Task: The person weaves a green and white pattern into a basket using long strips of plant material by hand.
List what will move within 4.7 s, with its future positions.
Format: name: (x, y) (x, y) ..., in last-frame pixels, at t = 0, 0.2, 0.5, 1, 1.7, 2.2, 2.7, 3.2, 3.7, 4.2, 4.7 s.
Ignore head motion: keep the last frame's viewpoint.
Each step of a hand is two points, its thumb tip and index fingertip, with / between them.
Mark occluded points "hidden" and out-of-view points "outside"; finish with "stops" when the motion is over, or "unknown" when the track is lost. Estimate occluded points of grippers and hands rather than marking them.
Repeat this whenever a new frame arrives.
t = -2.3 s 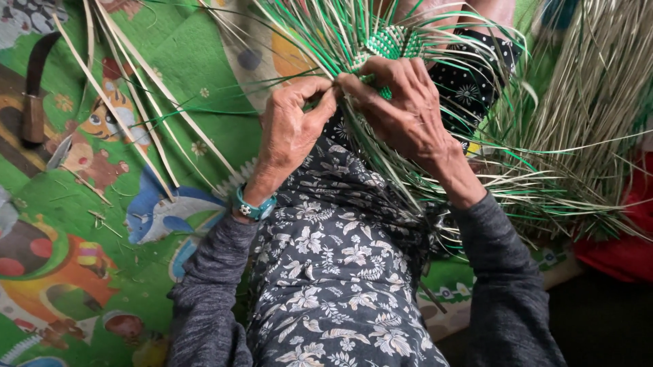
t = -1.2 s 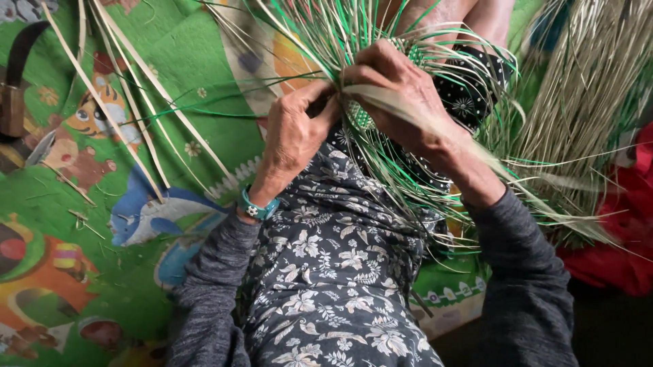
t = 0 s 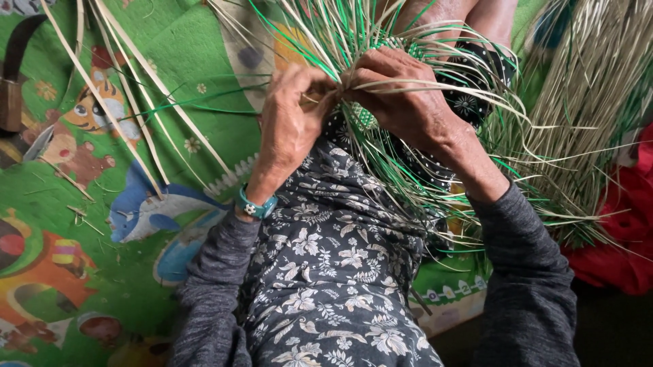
green and white woven basket with loose strips: (384, 82) (381, 80) (383, 72) (384, 72) (387, 77) (382, 74) (379, 83) (381, 76) (383, 76) (373, 92) (385, 74)
left hand: (338, 96)/(330, 91) (343, 102)/(348, 94) (342, 91)/(349, 91) (339, 95)/(334, 97) (331, 94)/(338, 93) (337, 90)/(333, 105) (342, 94)/(338, 103) (332, 87)/(330, 103) (343, 89)/(342, 98) (340, 89)/(332, 104) (334, 92)/(340, 78)
right hand: (343, 90)/(346, 90) (344, 91)/(347, 89) (353, 110)/(341, 100) (337, 87)/(334, 78) (338, 92)/(344, 81) (349, 97)/(353, 88) (338, 83)/(338, 70) (337, 81)/(346, 75) (354, 107)/(350, 100) (346, 66)/(346, 49) (337, 80)/(344, 71)

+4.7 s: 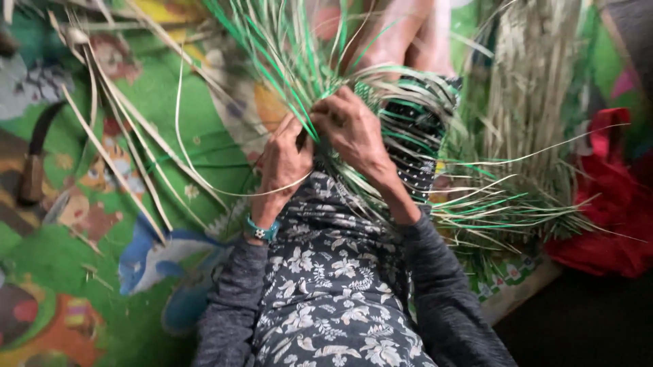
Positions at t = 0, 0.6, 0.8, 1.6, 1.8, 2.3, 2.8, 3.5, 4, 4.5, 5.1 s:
green and white woven basket with loose strips: (349, 110) (344, 115) (338, 115) (346, 126) (341, 128) (327, 115) (343, 122) (323, 127) (347, 122) stops
left hand: (311, 130)/(315, 119) (306, 125)/(306, 136) (312, 121)/(307, 138) (320, 137)/(318, 130) (318, 138)/(314, 135) (304, 133)/(298, 127) (313, 133)/(285, 107) (268, 135)/(252, 125) (317, 124)/(308, 136) (312, 136)/(313, 145) (317, 141)/(320, 146)
right hand: (310, 119)/(315, 112) (318, 148)/(320, 138) (306, 158)/(312, 134) (460, 145)/(523, 137) (381, 145)/(396, 121) (312, 136)/(298, 121) (318, 136)/(324, 133) (248, 272)/(218, 273) (369, 162)/(366, 158) (372, 145)/(369, 140) (331, 147)/(338, 145)

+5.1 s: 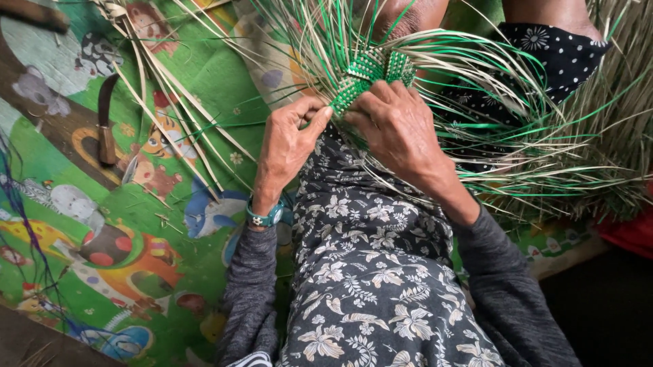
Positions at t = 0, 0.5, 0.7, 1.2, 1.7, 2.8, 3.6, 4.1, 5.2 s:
green and white woven basket with loose strips: (373, 80) (370, 87) (369, 88) (370, 81) (369, 80) (367, 83) (359, 84) stops
left hand: (330, 110)/(334, 116) (327, 108)/(328, 120) (326, 106)/(322, 121) (329, 110)/(335, 115) (331, 114)/(333, 117) (327, 111)/(326, 118) (321, 109)/(323, 104) (320, 111)/(329, 110) (318, 106)/(323, 114)
right hand: (350, 117)/(360, 113) (359, 169)/(354, 151) (422, 205)/(430, 157) (350, 108)/(329, 104) (333, 118)/(328, 113) (327, 103)/(321, 98) (331, 101)/(324, 103) (324, 112)/(316, 105) (333, 117)/(337, 117)

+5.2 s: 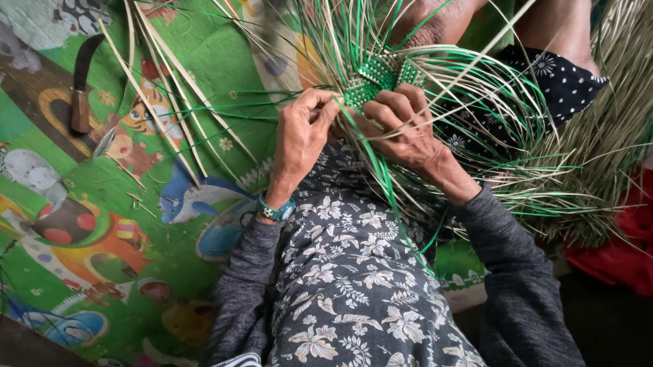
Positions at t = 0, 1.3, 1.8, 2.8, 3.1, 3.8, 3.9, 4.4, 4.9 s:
green and white woven basket with loose strips: (382, 86) (383, 91) (391, 84) (393, 78) (391, 78) (391, 84) (389, 88) (392, 93) (395, 97)
left hand: (339, 101)/(341, 110) (347, 102)/(348, 104) (355, 103)/(353, 102) (350, 100)/(348, 94) (345, 103)/(346, 100) (349, 98)/(343, 100) (355, 101)/(347, 104) (353, 84)/(352, 86) (227, 4)/(211, 13)
right hand: (350, 114)/(355, 115) (362, 105)/(357, 107) (363, 99)/(362, 91) (360, 95)/(356, 72) (354, 103)/(351, 85) (370, 134)/(369, 121) (363, 150)/(371, 117) (364, 148)/(370, 148) (413, 165)/(420, 165)

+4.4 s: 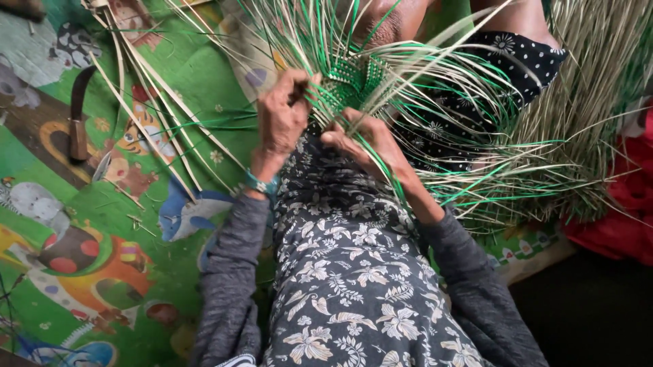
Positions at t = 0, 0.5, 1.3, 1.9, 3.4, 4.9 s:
green and white woven basket with loose strips: (347, 86) (359, 93) (365, 82) (356, 72) (346, 79) (345, 69)
left hand: (311, 82)/(311, 85) (197, 29)/(183, 38) (336, 92)/(323, 102) (330, 88)/(330, 81) (317, 128)/(307, 119) (316, 92)/(317, 99)
right hand: (325, 139)/(334, 139) (378, 152)/(386, 152) unknown

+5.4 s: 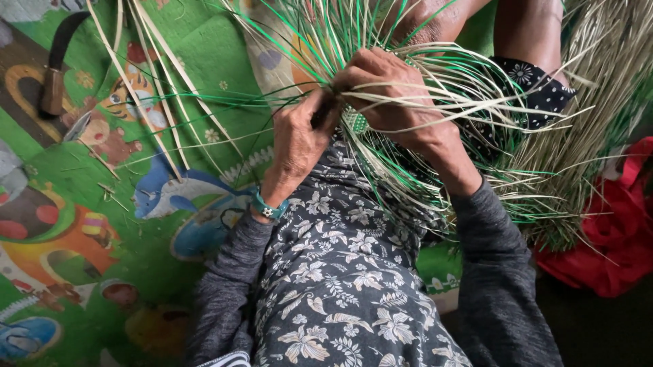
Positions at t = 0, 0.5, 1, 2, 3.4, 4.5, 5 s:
left hand: (345, 103)/(335, 104) (337, 98)/(330, 96) (336, 101)/(339, 100) (337, 106)/(330, 115) (341, 103)/(343, 106) (345, 101)/(340, 106) (346, 101)/(337, 118)
right hand: (338, 93)/(338, 89) (343, 90)/(342, 89) (342, 104)/(339, 95) (355, 95)/(349, 86) (364, 114)/(354, 111) (351, 93)/(356, 88) (366, 135)/(368, 132)

